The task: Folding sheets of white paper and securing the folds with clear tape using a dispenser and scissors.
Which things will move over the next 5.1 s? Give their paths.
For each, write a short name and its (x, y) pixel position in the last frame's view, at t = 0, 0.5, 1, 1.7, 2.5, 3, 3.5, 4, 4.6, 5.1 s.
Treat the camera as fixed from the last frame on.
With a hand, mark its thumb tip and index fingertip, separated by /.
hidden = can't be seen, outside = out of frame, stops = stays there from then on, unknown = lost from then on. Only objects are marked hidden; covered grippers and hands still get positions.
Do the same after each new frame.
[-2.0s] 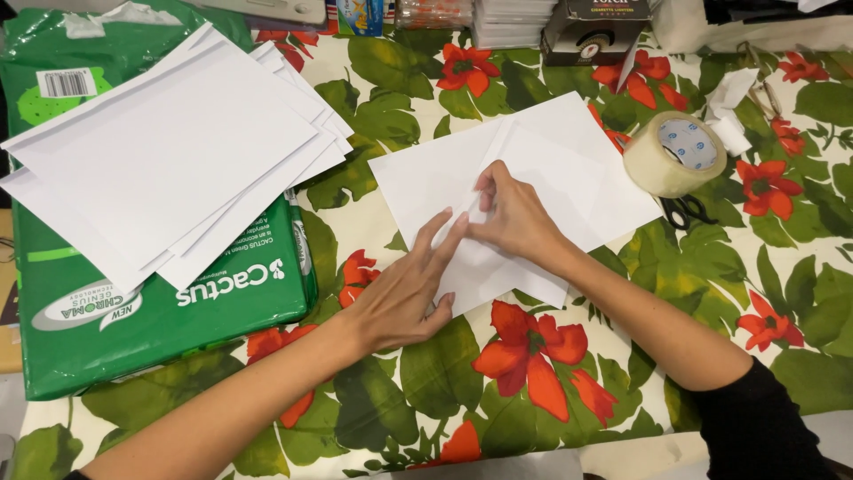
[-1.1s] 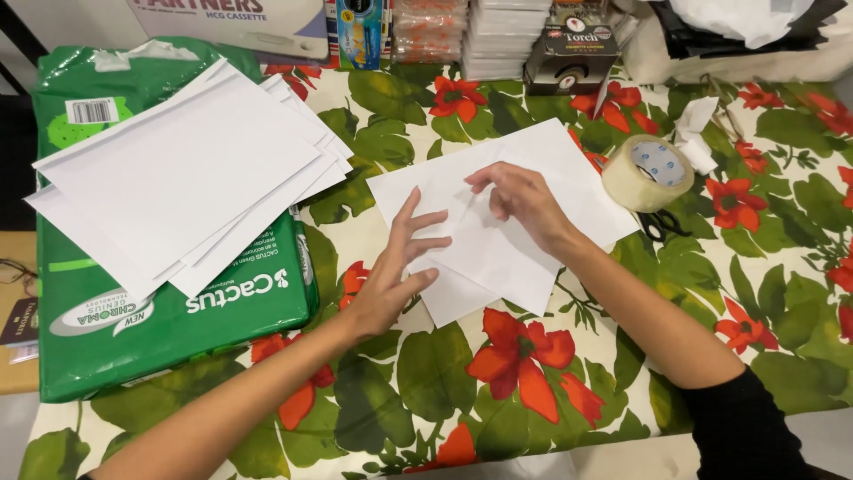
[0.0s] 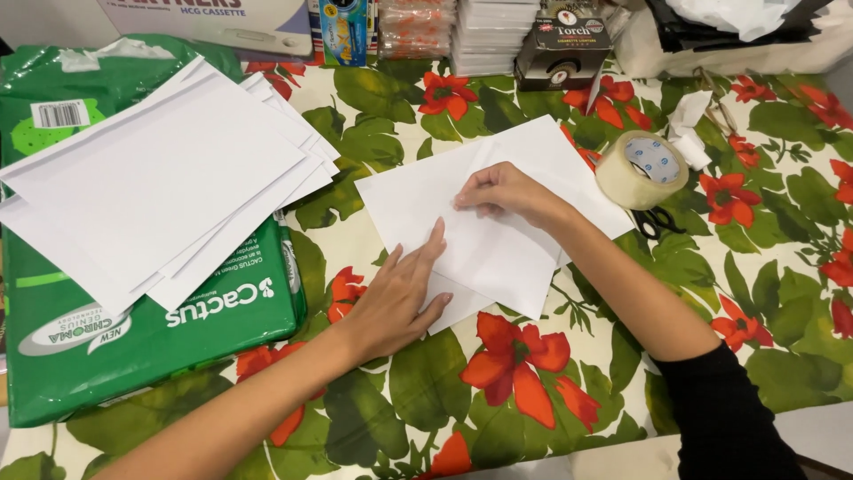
strip of clear tape: hidden hidden hidden hidden hidden hidden hidden (472, 175) (483, 161) (486, 153)
left hand: (450, 296)/(441, 225) (452, 295)/(443, 226) (456, 296)/(444, 228) (484, 261)/(461, 194) (484, 263)/(461, 200) (478, 252)/(455, 186) (475, 248)/(453, 186) (458, 219)/(450, 171) (464, 228)/(436, 176) (500, 224)/(478, 181)
right hand: (458, 201)/(457, 204) (466, 193)/(465, 195) (468, 190)/(468, 191) (464, 195)/(471, 190) (465, 193)/(488, 167) (478, 179)/(486, 164) (473, 194)/(475, 176) (486, 158)/(473, 163) (503, 143)/(500, 146) (491, 139)/(497, 145)

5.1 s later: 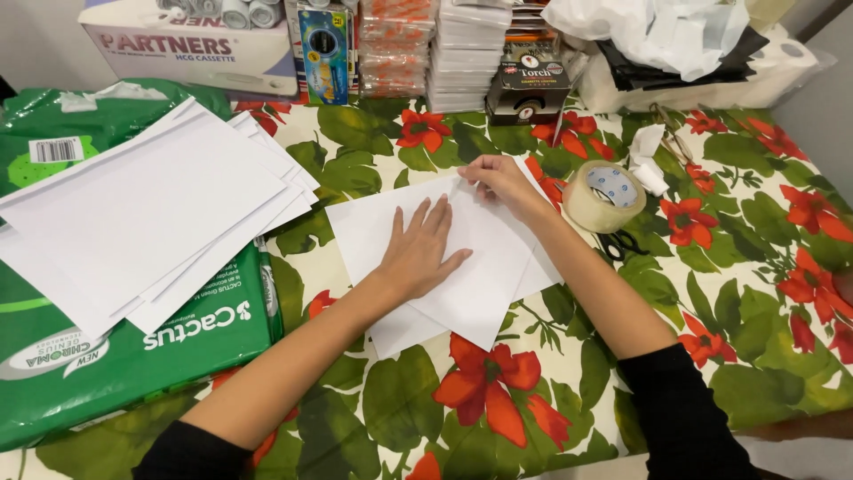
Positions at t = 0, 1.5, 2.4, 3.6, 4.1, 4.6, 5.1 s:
folded white paper sheet: (467, 261) (467, 261) (467, 261) (467, 261) (467, 261) (467, 261) (491, 233)
right hand: (461, 171)/(468, 177) (454, 186)/(461, 188) (452, 187)/(461, 187) (447, 206)/(472, 181) (464, 180)/(477, 176) (470, 172)/(472, 169) (502, 144)/(499, 126)

